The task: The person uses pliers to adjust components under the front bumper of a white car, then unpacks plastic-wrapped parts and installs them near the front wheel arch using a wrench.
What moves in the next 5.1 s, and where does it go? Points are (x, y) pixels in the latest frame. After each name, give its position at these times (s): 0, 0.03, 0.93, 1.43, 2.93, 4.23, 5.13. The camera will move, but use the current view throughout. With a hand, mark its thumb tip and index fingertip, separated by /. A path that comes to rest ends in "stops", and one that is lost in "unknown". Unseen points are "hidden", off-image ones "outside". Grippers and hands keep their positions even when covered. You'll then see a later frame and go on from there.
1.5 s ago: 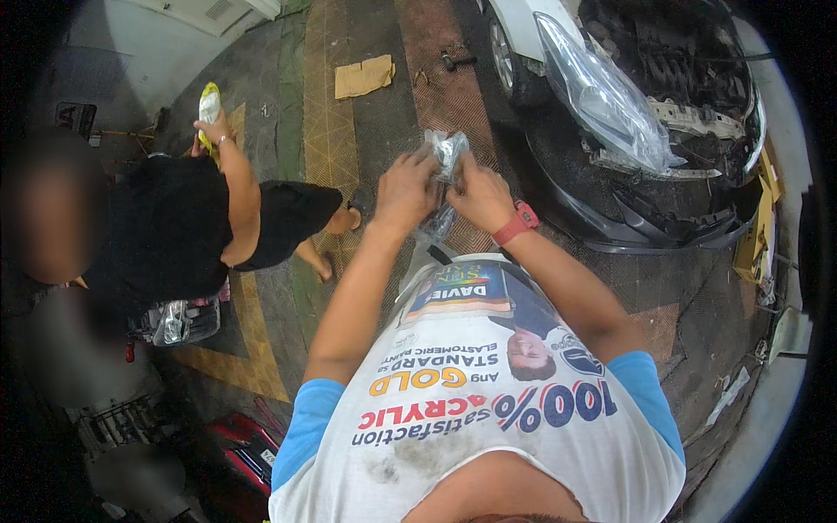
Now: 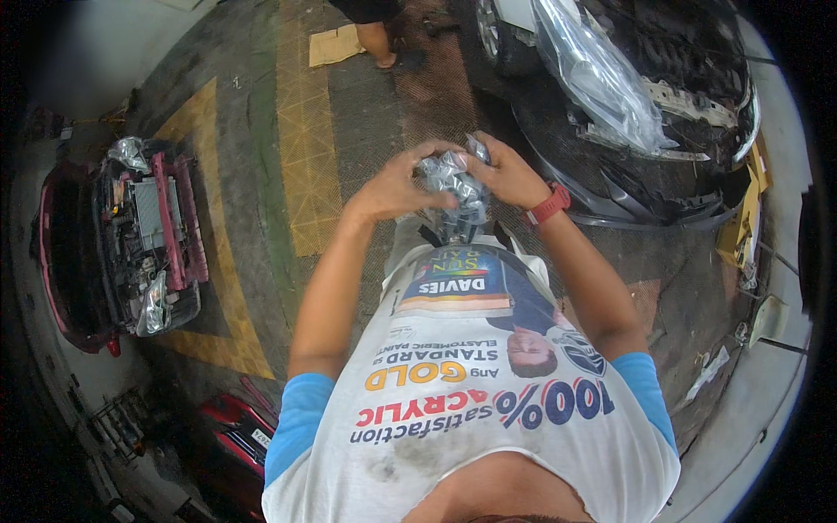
black part in clear plastic bag: (456, 190) (456, 189) (461, 172) (452, 163) (462, 165) (479, 213) (492, 219)
left hand: (456, 203)/(457, 153) (456, 199)/(455, 150) (446, 157)/(422, 114) (430, 151)/(415, 113) (463, 187)/(455, 158) (457, 273)/(456, 262) (474, 271)/(470, 268)
right hand: (463, 160)/(467, 150) (463, 158)/(467, 150) (485, 113)/(473, 120) (479, 145)/(470, 118) (471, 169)/(471, 161) (506, 294)/(510, 282) (499, 298)/(512, 288)

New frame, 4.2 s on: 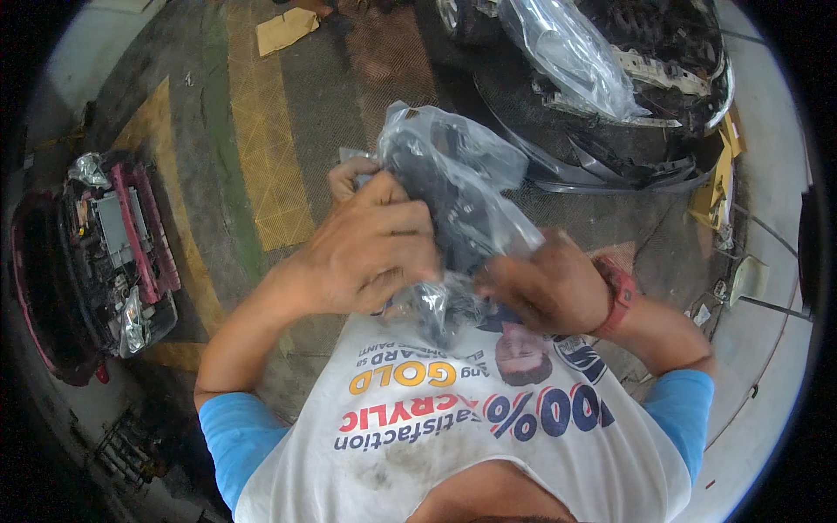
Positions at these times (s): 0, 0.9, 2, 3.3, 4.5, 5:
black part in clear plastic bag: (451, 203) (465, 207) (453, 116) (302, 17) outside outside
left hand: (432, 271)/(430, 260) (450, 267)/(445, 262) (446, 187)/(448, 177) (292, 55)/(288, 53) outside outside
right hand: (487, 289)/(490, 275) (479, 293)/(492, 279) (493, 183)/(491, 170) (338, 48)/(349, 47) outside/(352, 1) (289, 5)/(295, 12)

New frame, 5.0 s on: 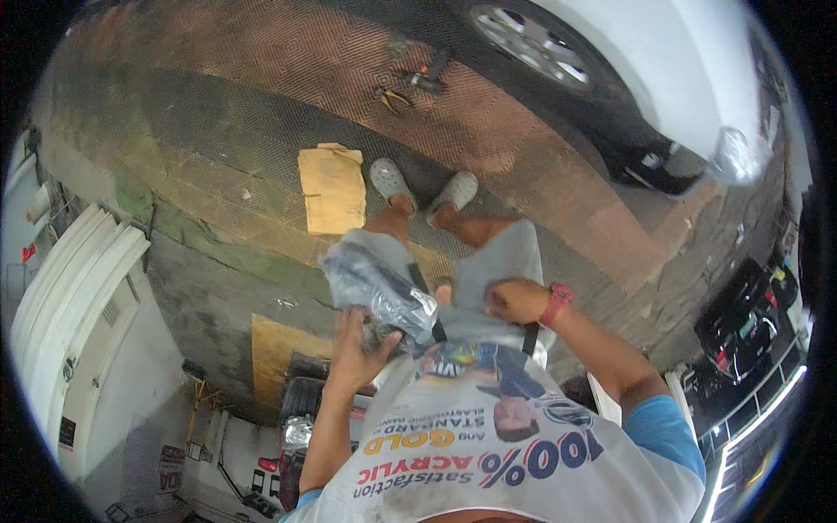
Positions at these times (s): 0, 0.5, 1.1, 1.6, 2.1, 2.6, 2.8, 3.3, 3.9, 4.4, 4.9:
black part in clear plastic bag: (377, 290) (330, 138) (352, 117) (436, 79) (476, 90) (462, 90) (470, 90) (443, 80) (423, 82) (446, 101) (476, 98)
yellow-handled pliers: (391, 98) (387, 99) (419, 90) (451, 136) (468, 127) (465, 140) (475, 144) (473, 160) (490, 129) hidden hidden
left hand: (387, 332)/(371, 312) (333, 159)/(320, 143) (359, 132)/(338, 119) (424, 104)/(422, 85) (456, 118)/(466, 102) (441, 98)/(460, 100) (450, 114)/(451, 92) (433, 114)/(418, 74) (419, 106)/(412, 86) (435, 116)/(424, 94) (430, 109)/(425, 96)
right hand: (490, 304)/(494, 295) (393, 123)/(396, 110) (416, 102)/(417, 91) (453, 151)/(443, 147) (465, 135)/(457, 130) (466, 144)/(456, 142) (471, 150)/(461, 146) (477, 172)/(465, 159) (479, 133)/(474, 125) (460, 115)/(464, 90) (491, 102)/(483, 94)

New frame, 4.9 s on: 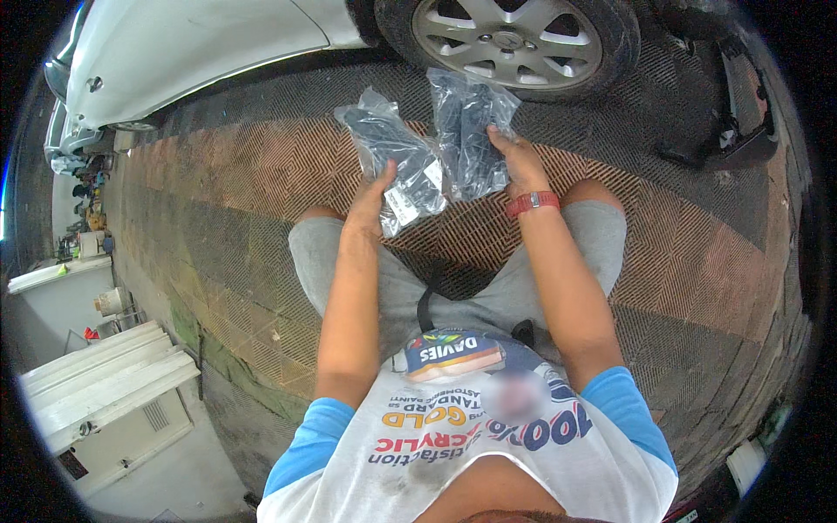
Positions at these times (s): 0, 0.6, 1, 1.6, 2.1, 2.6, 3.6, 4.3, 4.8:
black part in clear plastic bag: (471, 135) (457, 164) (450, 161) (460, 151) (483, 149) (513, 149) (432, 154) (432, 161) (441, 165)
black part in clear plastic bag: (395, 160) (413, 152) (402, 152) (400, 137) (406, 122) (333, 144) (352, 190) stops
left hand: (397, 162)/(401, 156) (396, 156)/(402, 143) (395, 134)/(401, 140) (421, 141)/(397, 134) (420, 117)/(392, 117) (335, 130)/(325, 134) (419, 168)/(419, 158) (408, 170)/(404, 163) (431, 162)/(431, 155)
right hand: (488, 127)/(482, 130) (479, 122)/(462, 133) (439, 156)/(446, 134) (450, 156)/(453, 139) (470, 160)/(474, 144) (509, 139)/(511, 131) (446, 142)/(449, 146) (462, 132)/(466, 129) (477, 119)/(478, 113)

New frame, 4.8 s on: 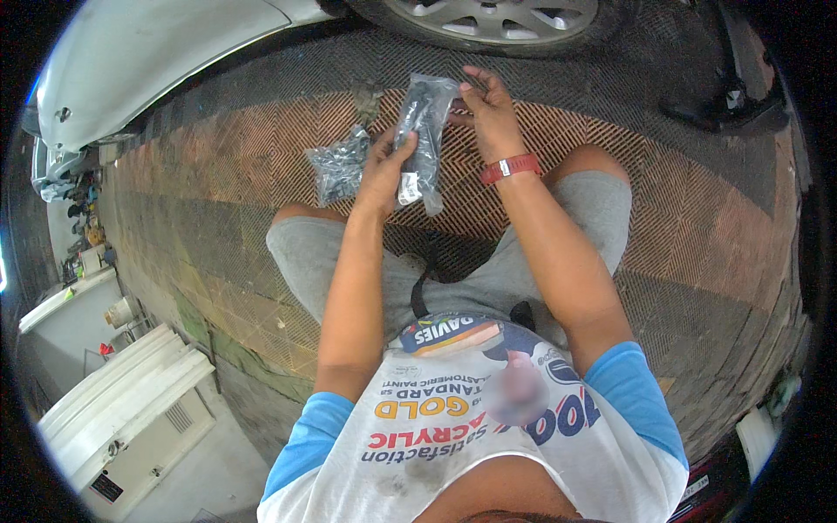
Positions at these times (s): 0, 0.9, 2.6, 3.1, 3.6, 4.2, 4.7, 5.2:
black part in clear plastic bag: (424, 137) (417, 112) (331, 122) (333, 119) (316, 140) (342, 124) stops
yellow-handled pliers: (493, 123) (493, 123) (477, 111) (446, 98) (459, 102) (471, 106) stops
left hand: (412, 135)/(413, 126) (392, 129)/(407, 121) (290, 160)/(312, 128) (266, 161)/(295, 138) (249, 176)/(279, 157) (269, 175)/(273, 154) (263, 172)/(256, 174) (265, 171)/(259, 169)
right hand: (459, 83)/(461, 76) (415, 144)/(421, 136) (470, 107)/(478, 108) (434, 114)/(438, 114) (389, 104)/(387, 97) (413, 76)/(413, 72) (432, 69)/(435, 76) (436, 68)/(434, 75)

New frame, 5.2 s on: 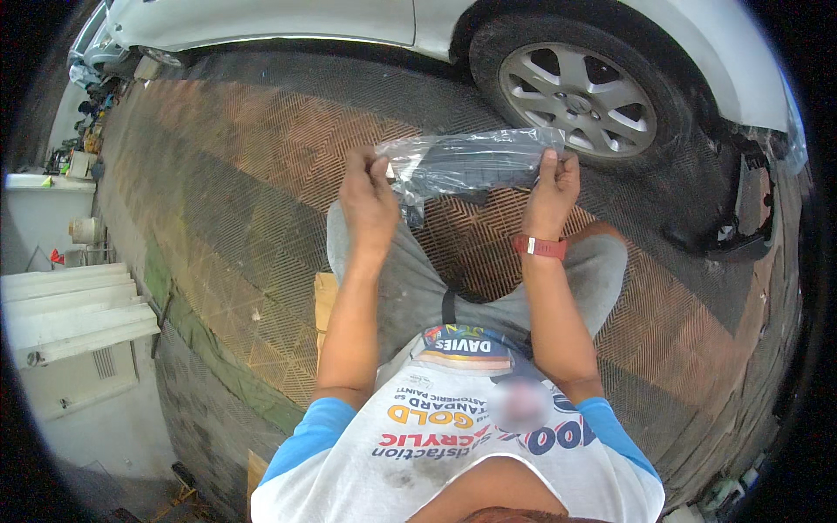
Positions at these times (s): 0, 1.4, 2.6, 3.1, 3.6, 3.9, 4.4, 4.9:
black part in clear plastic bag: (471, 161) (521, 133) (502, 171) (501, 190) (489, 176) (481, 156) (444, 152) (411, 145)
left hand: (384, 161)/(377, 156) (447, 125)/(446, 115) (493, 168)/(494, 156) (488, 173)/(494, 154) (479, 131)/(481, 108) (465, 108)/(467, 102) (447, 109)/(450, 109) (393, 124)/(403, 121)
right hand: (549, 153)/(543, 156) (589, 163)/(582, 163) (520, 166)/(522, 159) (525, 190)/(520, 180) (492, 146)/(491, 142) (485, 118)/(474, 107) (460, 127)/(437, 127) (429, 165)/(439, 156)

